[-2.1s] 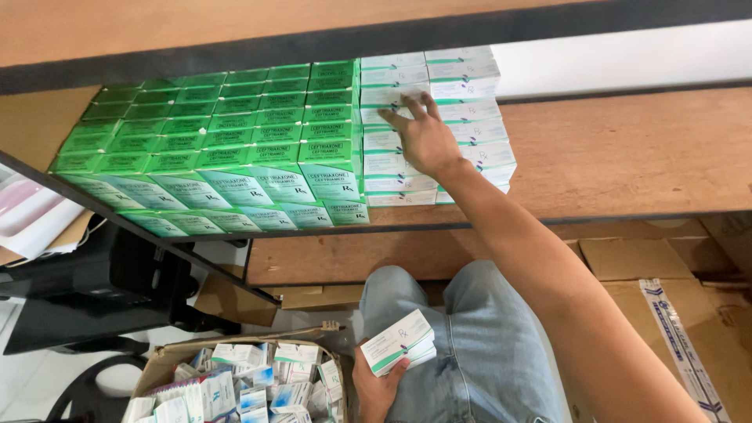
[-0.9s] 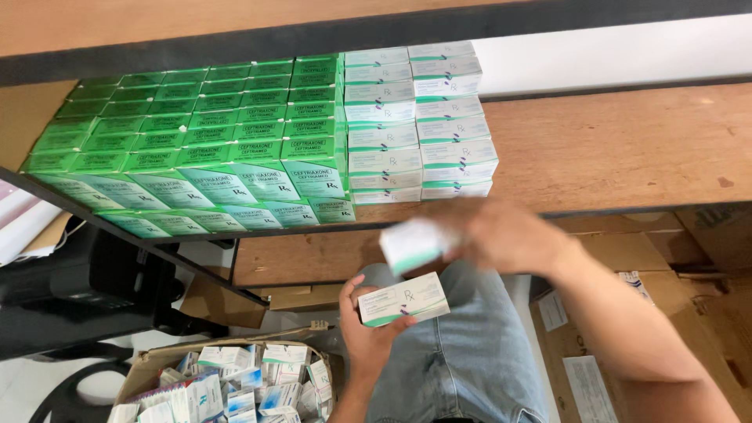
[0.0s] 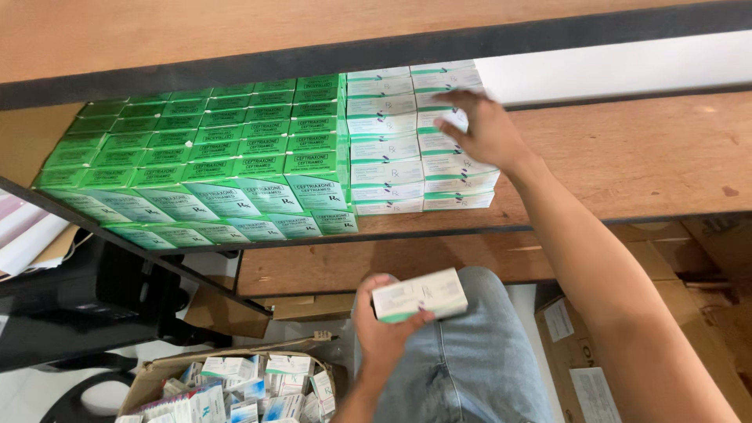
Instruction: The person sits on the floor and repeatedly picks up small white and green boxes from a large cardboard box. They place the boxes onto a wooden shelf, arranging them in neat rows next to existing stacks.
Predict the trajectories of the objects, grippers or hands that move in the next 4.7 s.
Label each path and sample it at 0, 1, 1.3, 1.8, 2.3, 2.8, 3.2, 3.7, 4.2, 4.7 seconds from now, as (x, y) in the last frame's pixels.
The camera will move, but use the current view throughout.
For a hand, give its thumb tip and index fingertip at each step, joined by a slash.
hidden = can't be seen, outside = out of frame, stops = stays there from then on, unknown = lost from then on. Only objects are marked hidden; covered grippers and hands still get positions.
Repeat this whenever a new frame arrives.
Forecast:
white and green medicine box: (419, 296) (388, 149) (382, 158) stops
white and green medicine box: hidden hidden hidden (179, 409) (179, 409) (182, 407) (184, 406) (311, 387) (336, 358) (333, 358)
left hand: (430, 311)/(389, 278) (439, 224)/(429, 192) (428, 284)/(415, 256) (349, 393)/(333, 379) (281, 415)/(271, 420) (207, 418)/outside (211, 412)/outside (320, 412)/(290, 416) outside outside
right hand: (433, 123)/(430, 100) (413, 153)/(408, 125) (416, 154)/(409, 125) (317, 389)/(295, 370) (330, 404)/(320, 384) (327, 404)/(318, 384) (326, 405)/(317, 384) (329, 381)/(328, 353) (342, 351)/(341, 354) (335, 359)/(339, 353)

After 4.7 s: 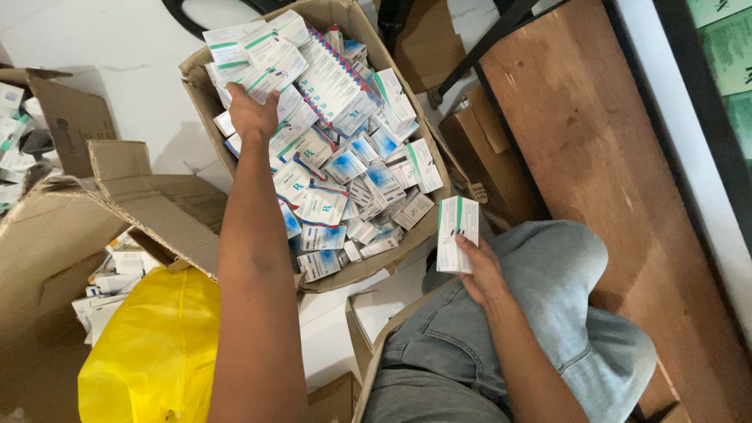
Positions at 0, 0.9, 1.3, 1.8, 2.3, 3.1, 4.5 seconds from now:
white and green medicine box: (458, 235) (465, 238) (549, 246) (684, 353) (726, 392) outside outside
white and green medicine box: (274, 72) (283, 75) (408, 169) (560, 333) (542, 335) (568, 375) (592, 359)
left hand: (275, 94)/(243, 89) (279, 98)/(253, 85) (386, 179)/(376, 145) (551, 313)/(562, 257) (563, 309)/(565, 284) (599, 362)/(600, 326) (614, 351)/(622, 319)
right hand: (460, 237)/(455, 229) (461, 242)/(459, 232) (518, 276)/(542, 226) (631, 352)/(661, 305) (617, 384)/(646, 333) (639, 408)/(668, 370) outside

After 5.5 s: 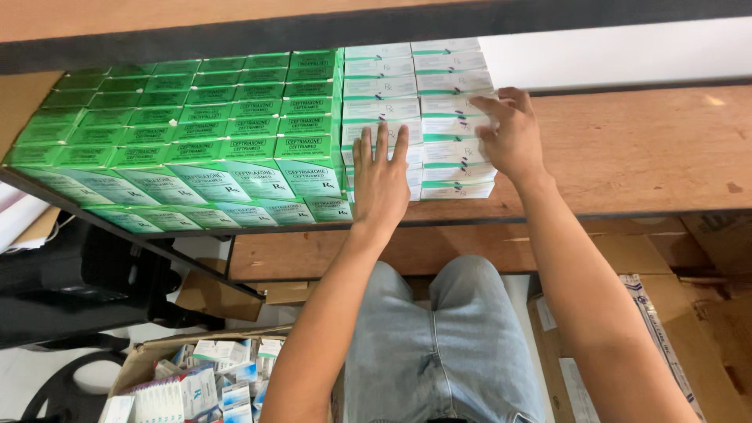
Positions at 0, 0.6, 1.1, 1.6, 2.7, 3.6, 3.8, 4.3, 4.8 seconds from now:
white and green medicine box: (286, 338) (286, 338) (286, 338) (286, 338) (286, 338) (254, 344) (252, 346) (239, 348) (242, 382)
left hand: (404, 163)/(403, 126) (392, 158)/(400, 123) (394, 157)/(402, 120) (387, 307)/(367, 281) (285, 416)/(272, 418) (314, 321)/(316, 332) (306, 319)/(309, 323) (296, 320)/(299, 322) (304, 373)/(314, 360)
right hand: (481, 130)/(474, 100) (467, 123)/(489, 80) (468, 122)/(504, 69) (383, 280)/(387, 261) (311, 386)/(307, 367) (296, 388)/(295, 369) (301, 386)/(297, 368) (307, 381)/(304, 363) (306, 349)/(310, 329)

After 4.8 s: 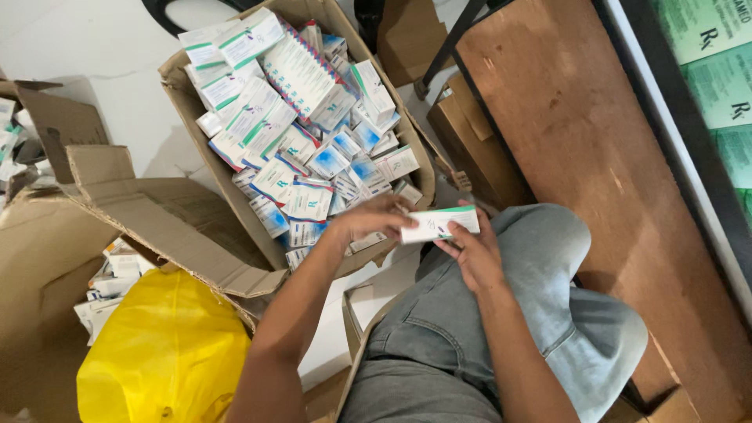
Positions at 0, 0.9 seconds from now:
white and green medicine box: (441, 224) (472, 192)
left hand: (411, 224)/(413, 213) (390, 110)/(364, 115)
right hand: (452, 224)/(461, 204) (480, 212)/(470, 208)

